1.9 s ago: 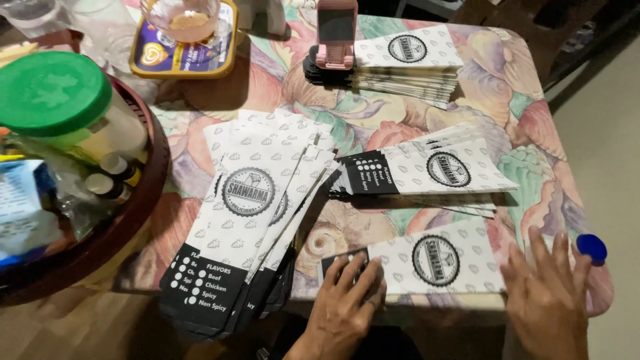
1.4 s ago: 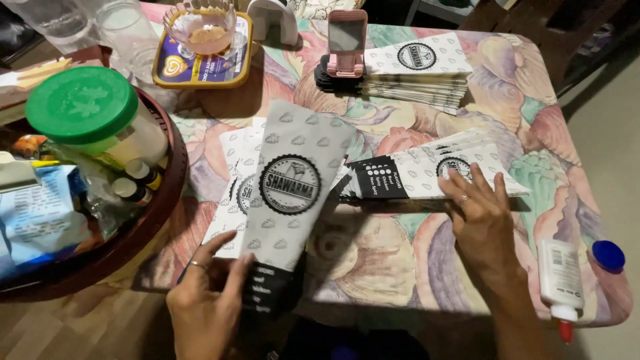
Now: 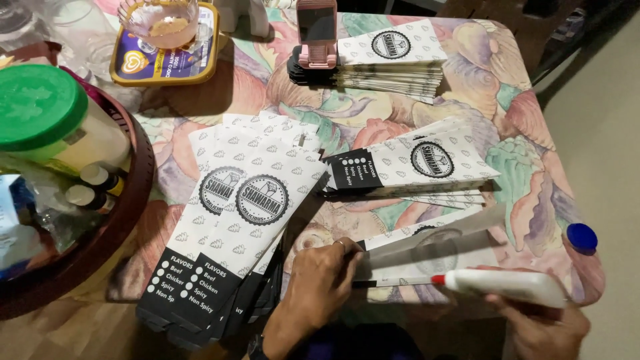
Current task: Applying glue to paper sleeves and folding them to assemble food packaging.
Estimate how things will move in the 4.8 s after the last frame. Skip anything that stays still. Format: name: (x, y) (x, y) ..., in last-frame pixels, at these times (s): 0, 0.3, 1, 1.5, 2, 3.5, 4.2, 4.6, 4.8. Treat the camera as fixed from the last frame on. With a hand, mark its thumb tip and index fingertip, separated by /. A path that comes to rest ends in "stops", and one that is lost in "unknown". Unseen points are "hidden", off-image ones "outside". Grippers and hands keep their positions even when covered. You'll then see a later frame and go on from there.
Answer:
white glue bottle with red nozzle: (505, 286) (535, 287) (512, 287) (384, 290) (555, 270) (543, 263) stops
black-and-white shawarma paper sleeve: (420, 256) (422, 253) (422, 251) (422, 249) (414, 259) (414, 250) (294, 212) (247, 222) (247, 222)
black-and-white shawarma paper sleeve: (412, 163) (412, 163) (412, 163) (412, 163) (412, 163) (412, 163) (412, 163) (419, 219) (401, 249)
left hand: (358, 255)/(356, 256) (359, 254)/(354, 257) (364, 251)/(354, 254) (358, 249)/(353, 255) (366, 290)/(370, 280) (376, 300)/(370, 280) (255, 271)/(240, 246) (244, 251)/(237, 235) (351, 279)/(362, 261)
right hand: (493, 292)/(518, 282) (520, 289)/(552, 288) (504, 287)/(527, 293) (367, 302)/(379, 277) (555, 274)/(587, 254) (461, 299)/(486, 268) (448, 210)/(454, 182) (436, 246)/(416, 226) (451, 280)/(459, 254)

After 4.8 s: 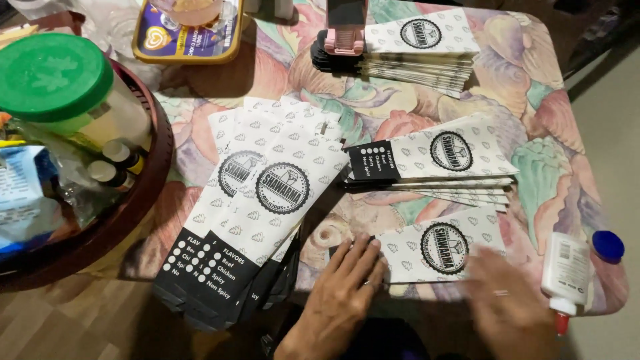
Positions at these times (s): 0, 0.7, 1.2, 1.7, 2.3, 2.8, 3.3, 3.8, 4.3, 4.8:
white glue bottle with red nozzle: (566, 274) (612, 306) (556, 307) (566, 307) (403, 289) (474, 285) (564, 279) stops
black-and-white shawarma paper sleeve: (427, 251) (435, 253) (437, 257) (435, 262) (434, 254) (431, 259) (430, 259) (430, 258) (429, 259) (426, 262)
left hand: (369, 277)/(381, 259) (379, 275)/(382, 265) (369, 262)/(365, 263) (375, 261)/(362, 266) (376, 246)/(365, 251) (376, 280)/(381, 271) (377, 283)/(384, 281) (386, 292)/(403, 280) (380, 301)/(400, 285) (355, 309)/(364, 289)
right hand: (469, 284)/(481, 258) (630, 303)/(608, 267) (555, 310)/(596, 295) (563, 316)/(602, 298) (395, 302)/(410, 277) unknown

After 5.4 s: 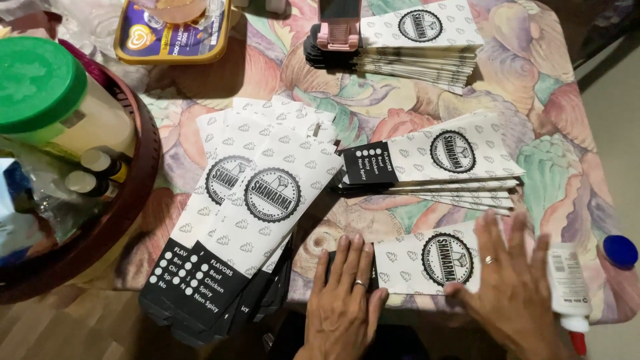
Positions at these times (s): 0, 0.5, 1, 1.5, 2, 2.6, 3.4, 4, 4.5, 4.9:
white glue bottle with red nozzle: (568, 284) (568, 284) (568, 284) (568, 284) (558, 284) (603, 309) (603, 301) (409, 311) (420, 339) (586, 324)
black-and-white shawarma paper sleeve: (430, 263) (428, 264) (307, 230) (238, 211) stops
black-and-white shawarma paper sleeve: (432, 155) (432, 155) (434, 156) (429, 247) (431, 259) (435, 258) (440, 260) (445, 253) (434, 262) (430, 263)
left hand: (387, 289)/(371, 245) (387, 299)/(395, 275) (260, 270)/(245, 242) (310, 262)/(304, 240) (379, 272)/(382, 266) (360, 273)/(370, 265) (364, 273)/(366, 258) (372, 250)/(362, 252) (362, 301)/(390, 283) (377, 299)/(390, 289)
right hand: (447, 285)/(485, 219) (481, 310)/(515, 260) (457, 195)/(457, 161) (450, 285)/(434, 265) (558, 287)/(598, 257) (611, 311)/(629, 321) (605, 301)/(638, 308) (398, 319)/(399, 288) (429, 345)/(419, 283) (603, 317)/(596, 293)

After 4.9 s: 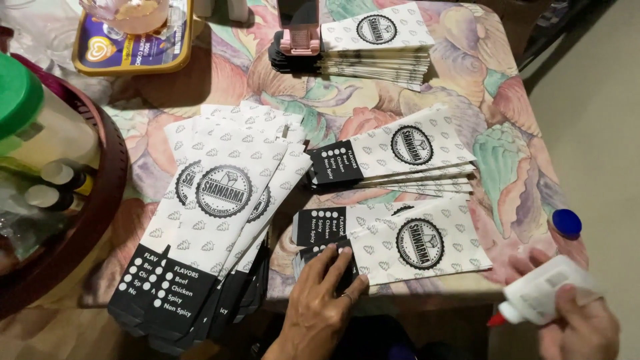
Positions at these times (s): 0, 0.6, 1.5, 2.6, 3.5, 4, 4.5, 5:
white glue bottle with red nozzle: (545, 291) (533, 238) (536, 237) (572, 245) (554, 271) (444, 273) (362, 276) (435, 316)
black-and-white shawarma paper sleeve: (403, 248) (405, 250) (402, 246) (242, 192) stops
left hand: (356, 287)/(367, 276) (353, 269)/(348, 269) (348, 273)/(350, 265) (350, 270)/(357, 257) (328, 275)/(331, 262) (341, 238)/(327, 246) (345, 240)/(330, 245) (357, 292)/(363, 274)
right hand: (559, 283)/(553, 264) (508, 242)/(521, 216) (484, 266)/(488, 247) (546, 249)/(563, 241) (547, 273)/(584, 264) (440, 286)/(458, 265) (365, 291)/(370, 265) (450, 324)/(435, 281)

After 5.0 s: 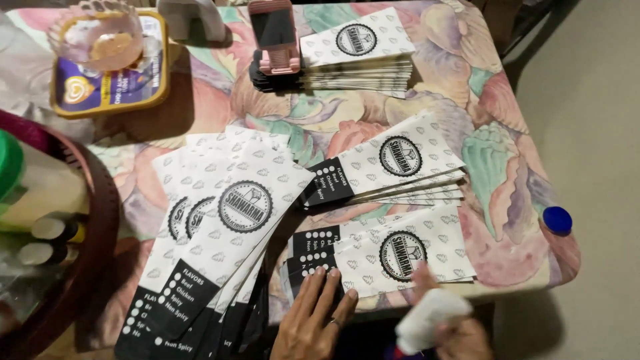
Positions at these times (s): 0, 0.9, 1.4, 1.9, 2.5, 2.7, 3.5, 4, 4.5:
white glue bottle with red nozzle: (430, 320) (509, 259) (514, 262) (513, 289) (544, 286) (506, 286) (383, 313) (506, 304) (517, 249)
black-and-white shawarma paper sleeve: (385, 261) (215, 235) stops
black-and-white shawarma paper sleeve: hidden (380, 269) (385, 266) (388, 265) (393, 264) (394, 258) (387, 259) (386, 265) (341, 244)
left hand: (350, 312)/(354, 293) (169, 269)/(153, 262) (340, 296)/(349, 279) (320, 294)/(336, 271) (315, 282)/(328, 265) (336, 264)/(327, 265) (339, 274)/(342, 265) (355, 308)/(351, 295) (278, 287)/(264, 262)
right hand: (444, 327)/(429, 281) (432, 297)/(429, 282) (518, 267)/(537, 247) (513, 294)/(533, 280) (539, 288)/(563, 275) (505, 294)/(530, 278) (391, 335)/(386, 284) (517, 299)/(504, 272) (499, 246)/(526, 218)

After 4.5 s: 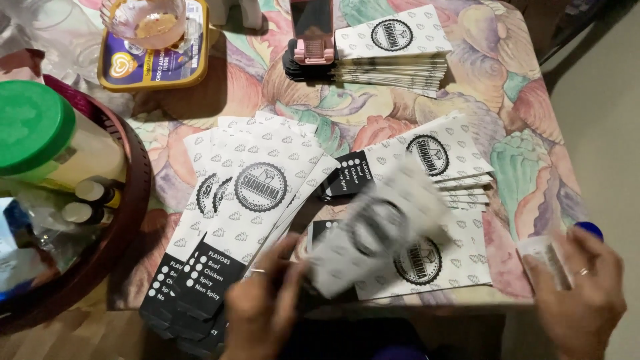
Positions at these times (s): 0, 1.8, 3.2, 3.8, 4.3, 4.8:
white glue bottle with red nozzle: (545, 265) (573, 301) (458, 326) (544, 270) (545, 278) (560, 286)
black-and-white shawarma paper sleeve: (364, 238) (252, 225) (252, 225) (252, 225) hidden hidden
black-and-white shawarma paper sleeve: (412, 265) (420, 251) (408, 260) (401, 274) (242, 227) (240, 226)
black-and-white shawarma paper sleeve: (385, 222) (385, 222) (385, 222) (385, 222) (403, 246) (404, 248)
left hand: (301, 268)/(291, 242) (393, 239)/(375, 241) (388, 304)/(389, 278) (342, 299)/(351, 279) (246, 241)/(225, 230) (360, 277)/(376, 256)
right hand: (525, 261)/(559, 235) (582, 307)/(605, 298) (474, 332)/(456, 289) (539, 270)/(567, 243) (452, 287)/(447, 271) (562, 283)/(577, 278)

